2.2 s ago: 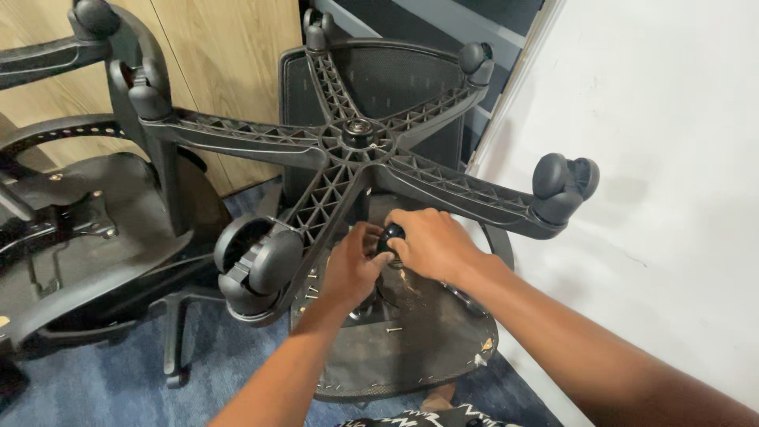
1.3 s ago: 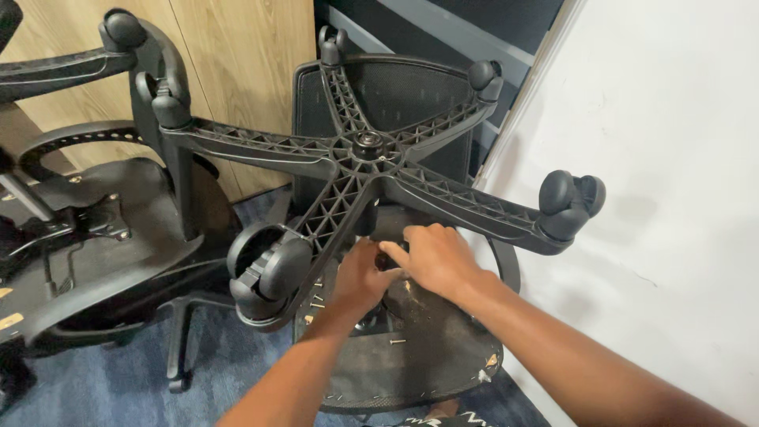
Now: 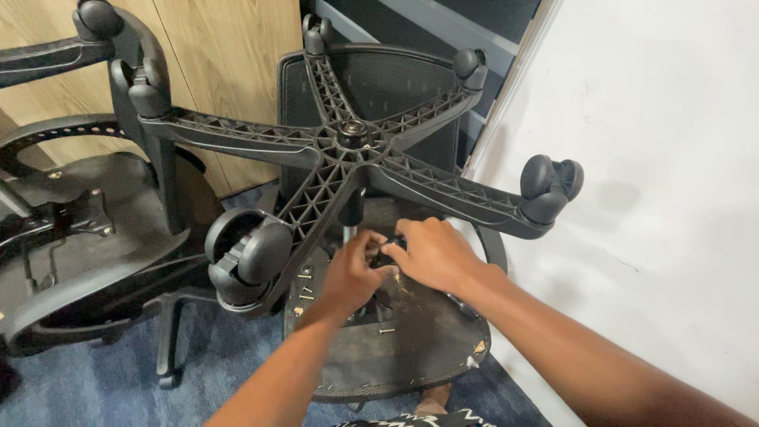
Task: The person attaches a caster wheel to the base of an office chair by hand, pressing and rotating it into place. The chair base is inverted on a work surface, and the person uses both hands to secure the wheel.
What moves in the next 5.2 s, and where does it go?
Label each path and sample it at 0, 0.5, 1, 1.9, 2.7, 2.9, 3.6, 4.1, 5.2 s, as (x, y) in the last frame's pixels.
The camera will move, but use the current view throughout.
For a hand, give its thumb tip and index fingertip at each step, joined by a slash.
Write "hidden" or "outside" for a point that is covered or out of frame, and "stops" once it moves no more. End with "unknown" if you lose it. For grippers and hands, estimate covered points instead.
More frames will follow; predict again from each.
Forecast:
right hand: (386, 251)/(403, 245) (387, 253)/(406, 248) (380, 252)/(405, 248) (393, 248)/(394, 228) (378, 238)/(404, 242) (384, 254)/(395, 243) (389, 250)/(393, 235) (388, 259)/(391, 237) (386, 253)/(398, 241)

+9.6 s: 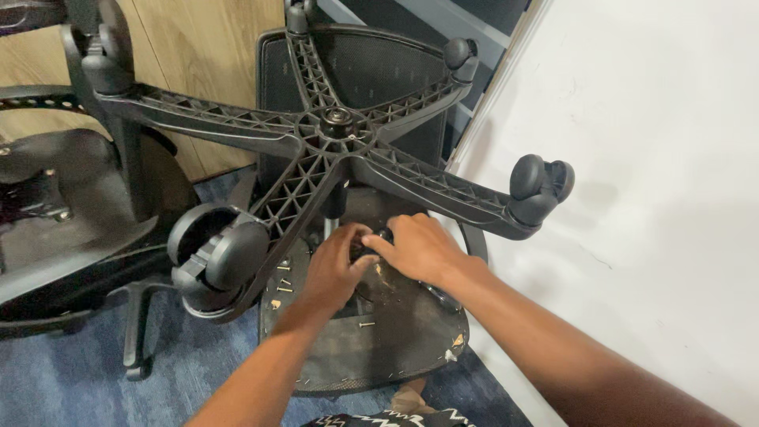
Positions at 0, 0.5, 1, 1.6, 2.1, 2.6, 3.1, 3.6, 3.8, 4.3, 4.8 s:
right hand: (369, 243)/(393, 239) (366, 238)/(388, 243) (362, 240)/(389, 240) (360, 244)/(394, 248) (361, 247)/(391, 245) (360, 244)/(386, 242) (359, 237)/(391, 244) (359, 238)/(384, 237) (366, 244)/(373, 229) (369, 245)/(383, 227) (365, 245)/(384, 232)

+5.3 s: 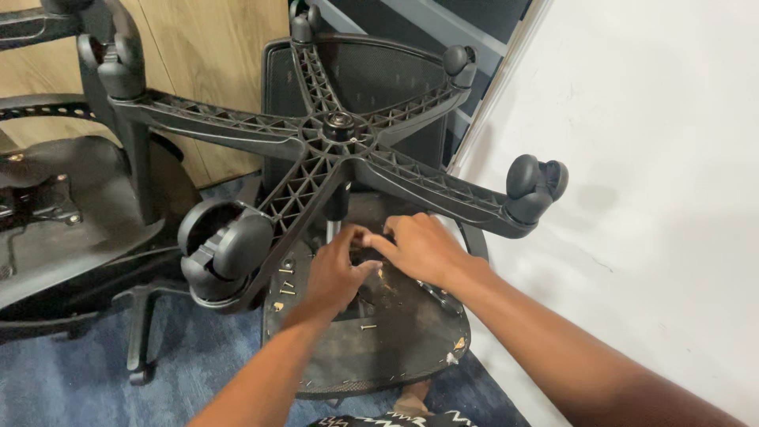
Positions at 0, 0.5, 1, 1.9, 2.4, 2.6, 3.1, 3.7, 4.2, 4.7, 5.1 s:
right hand: (368, 245)/(391, 241) (364, 245)/(387, 242) (364, 242)/(396, 247) (367, 243)/(385, 234) (374, 248)/(375, 227) (360, 244)/(388, 241) (355, 248)/(379, 241) (360, 249)/(392, 246) (360, 243)/(385, 240) (358, 243)/(380, 233) (370, 248)/(372, 226)

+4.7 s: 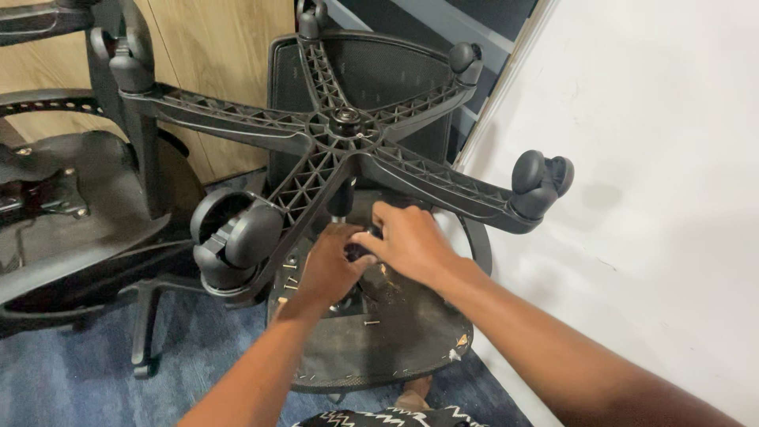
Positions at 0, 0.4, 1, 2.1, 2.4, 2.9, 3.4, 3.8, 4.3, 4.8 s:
black-handled screwdriver: (363, 243) (372, 237) (370, 248) (372, 244) (377, 241) (369, 247) (433, 185) (477, 87) (441, 117) (442, 130)
left hand: (371, 258)/(360, 232) (372, 257)/(359, 230) (380, 267)/(364, 239) (378, 262)/(366, 234) (373, 260)/(366, 237) (378, 266)/(369, 240) (413, 230)/(405, 222) (420, 137)/(413, 128) (405, 138)/(398, 117) (431, 157)/(427, 116)
right hand: (361, 240)/(383, 230) (373, 246)/(376, 223) (368, 241)/(395, 240) (368, 243)/(390, 230) (374, 252)/(382, 225) (363, 243)/(396, 244) (443, 172)/(470, 158) (515, 72)/(517, 57) (466, 126)/(470, 102) (450, 148)/(462, 107)

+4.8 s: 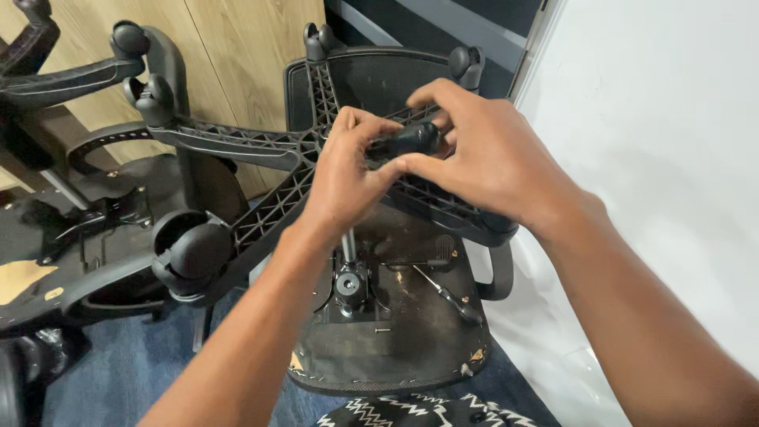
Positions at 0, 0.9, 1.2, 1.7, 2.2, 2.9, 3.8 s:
black-handled screwdriver: (407, 140) (401, 135) (398, 141) (399, 159) (402, 171) (410, 187) (408, 189)
left hand: (406, 165)/(397, 126) (403, 160)/(382, 118) (403, 163)/(391, 121) (401, 183)/(391, 141) (397, 190)/(391, 151) (407, 208)/(403, 164) (400, 203)/(393, 167)
right hand: (403, 160)/(421, 116) (395, 131)/(421, 156) (403, 152)/(409, 132) (402, 178)/(421, 147) (401, 183)/(432, 164) (415, 194)/(440, 198) (424, 172)/(404, 225)

